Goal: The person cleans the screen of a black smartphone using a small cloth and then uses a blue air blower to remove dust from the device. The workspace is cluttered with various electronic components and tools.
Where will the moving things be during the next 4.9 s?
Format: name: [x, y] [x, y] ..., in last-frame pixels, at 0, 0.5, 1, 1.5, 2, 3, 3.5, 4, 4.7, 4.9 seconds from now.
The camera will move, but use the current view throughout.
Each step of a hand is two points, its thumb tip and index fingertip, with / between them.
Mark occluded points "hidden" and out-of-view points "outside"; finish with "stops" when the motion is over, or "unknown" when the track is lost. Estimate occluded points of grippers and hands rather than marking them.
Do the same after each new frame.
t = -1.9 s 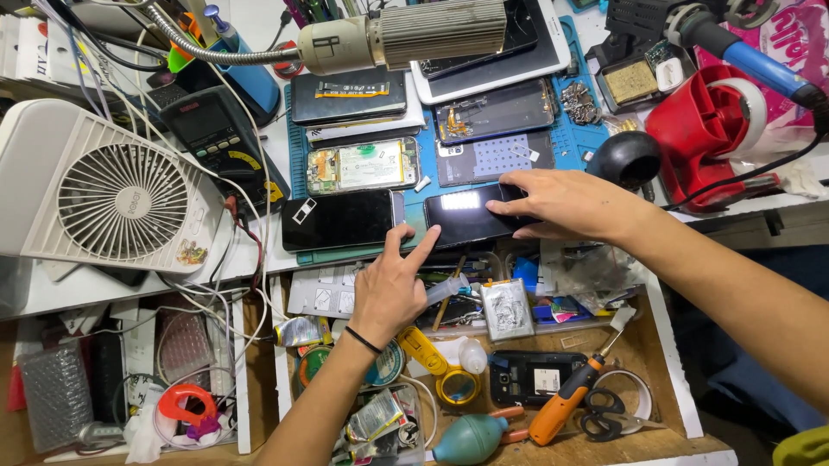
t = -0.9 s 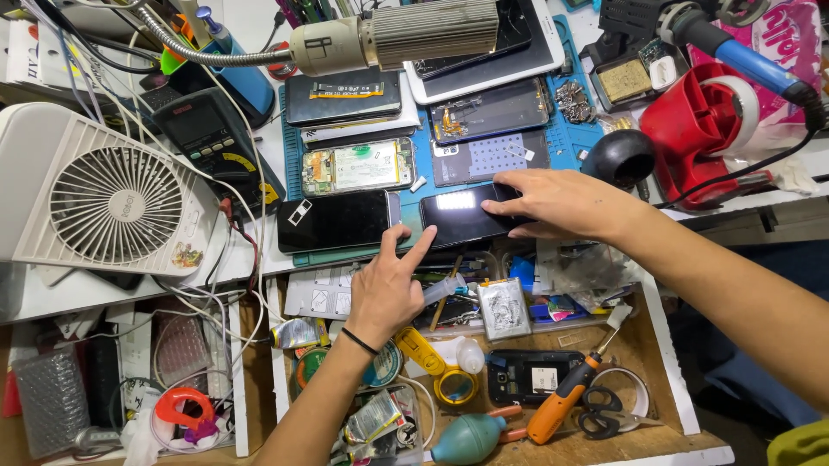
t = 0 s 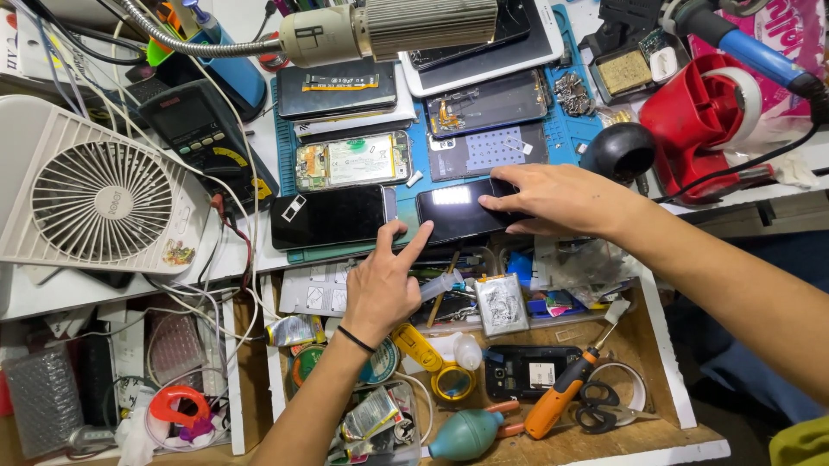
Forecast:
black smartphone: [473, 208] [472, 208] [473, 208] [472, 207] [475, 209] [496, 215] [494, 215] [492, 223] [504, 244] [503, 253]
left hand: [403, 283]/[430, 228] [403, 283]/[430, 228] [403, 283]/[430, 229] [402, 285]/[430, 228] [402, 280]/[428, 230] [429, 186]/[438, 170] [432, 191]/[440, 173] [421, 217]/[431, 195] [440, 269]/[473, 255] [444, 283]/[474, 267]
right hand: [512, 230]/[490, 208] [512, 230]/[490, 208] [512, 229]/[491, 208] [511, 229]/[489, 208] [506, 238]/[489, 209] [476, 264]/[491, 207] [467, 243]/[485, 198] [463, 245]/[484, 198] [494, 276]/[499, 216] [495, 290]/[498, 228]

